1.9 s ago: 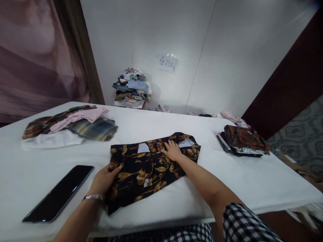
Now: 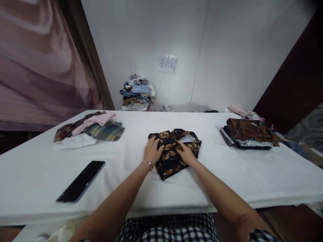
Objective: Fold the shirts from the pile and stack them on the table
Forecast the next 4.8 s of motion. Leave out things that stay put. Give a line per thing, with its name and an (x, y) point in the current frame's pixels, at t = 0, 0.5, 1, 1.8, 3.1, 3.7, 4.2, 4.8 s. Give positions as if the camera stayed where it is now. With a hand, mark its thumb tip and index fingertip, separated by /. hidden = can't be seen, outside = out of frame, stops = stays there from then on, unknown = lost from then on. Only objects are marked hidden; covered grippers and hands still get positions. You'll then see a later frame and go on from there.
left hand: (163, 146)/(161, 141) (166, 138)/(165, 133) (170, 131)/(168, 132) (156, 171)/(154, 152) (183, 150)/(185, 151) (158, 155)/(159, 155) (161, 163)/(165, 158) (157, 165)/(160, 164)
right hand: (178, 150)/(176, 141) (194, 165)/(193, 166) (181, 153)/(182, 152) unknown

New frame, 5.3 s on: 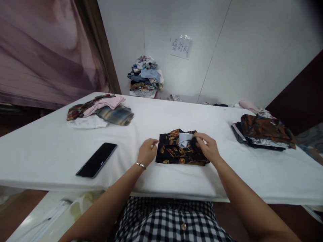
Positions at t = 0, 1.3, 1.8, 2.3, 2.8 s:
left hand: (156, 144)/(161, 141) (168, 139)/(163, 135) (180, 146)/(176, 137) (163, 139)/(157, 133) (175, 148)/(173, 146)
right hand: (198, 139)/(193, 137) (197, 140)/(198, 134) (184, 147)/(185, 138) (211, 148)/(208, 147) (200, 157)/(190, 161)

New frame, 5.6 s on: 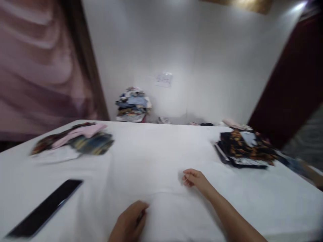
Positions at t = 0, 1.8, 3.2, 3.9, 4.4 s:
blue and yellow plaid shirt: (92, 144) (141, 170) (158, 168) (180, 166) (153, 160)
left hand: (145, 218)/(151, 212) (155, 183)/(151, 184) (155, 128)/(155, 128) (160, 172)/(157, 167) unknown
right hand: (185, 174)/(183, 174) (169, 161)/(166, 159) (177, 159)/(186, 152) (199, 157)/(192, 156) (196, 158)/(192, 155)

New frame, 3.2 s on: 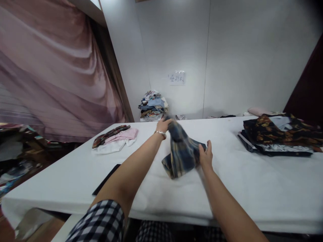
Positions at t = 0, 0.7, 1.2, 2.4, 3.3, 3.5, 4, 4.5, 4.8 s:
blue and yellow plaid shirt: (183, 153) (201, 151) (176, 146) (163, 153) (171, 142) (167, 143) (172, 147) (175, 150) (180, 149)
left hand: (176, 119)/(176, 120) (184, 159)/(181, 155) unknown
right hand: (199, 146)/(207, 141) (220, 143)/(213, 142) (217, 144)/(213, 142) (223, 160)/(224, 165) (194, 112)/(196, 108) (195, 129)/(194, 126) (229, 179)/(219, 170) (235, 184)/(232, 174) (236, 186)/(232, 180)

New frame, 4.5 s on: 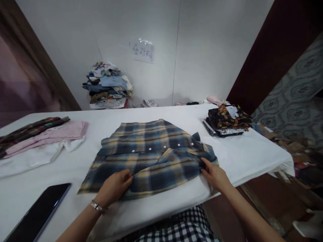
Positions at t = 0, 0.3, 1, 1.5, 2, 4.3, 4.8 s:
blue and yellow plaid shirt: (150, 158) (151, 156) (157, 156) (146, 161) (147, 163) (188, 137) (173, 119)
left hand: (131, 176)/(129, 181) (161, 144)/(162, 141) (160, 141)/(161, 141) (150, 144)/(148, 140) (156, 149)/(151, 145) unknown
right hand: (204, 169)/(201, 160) (204, 170)/(200, 164) (208, 160)/(205, 159) (195, 147)/(192, 149) (192, 155)/(189, 149) unknown

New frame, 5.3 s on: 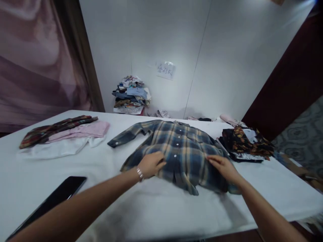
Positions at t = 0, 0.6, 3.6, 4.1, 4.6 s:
blue and yellow plaid shirt: (178, 151) (177, 153) (155, 159) (157, 157) (162, 159)
right hand: (209, 159)/(206, 157) (217, 185)/(217, 179) (191, 136)/(189, 133) (197, 132)/(198, 134) (208, 139)/(209, 140)

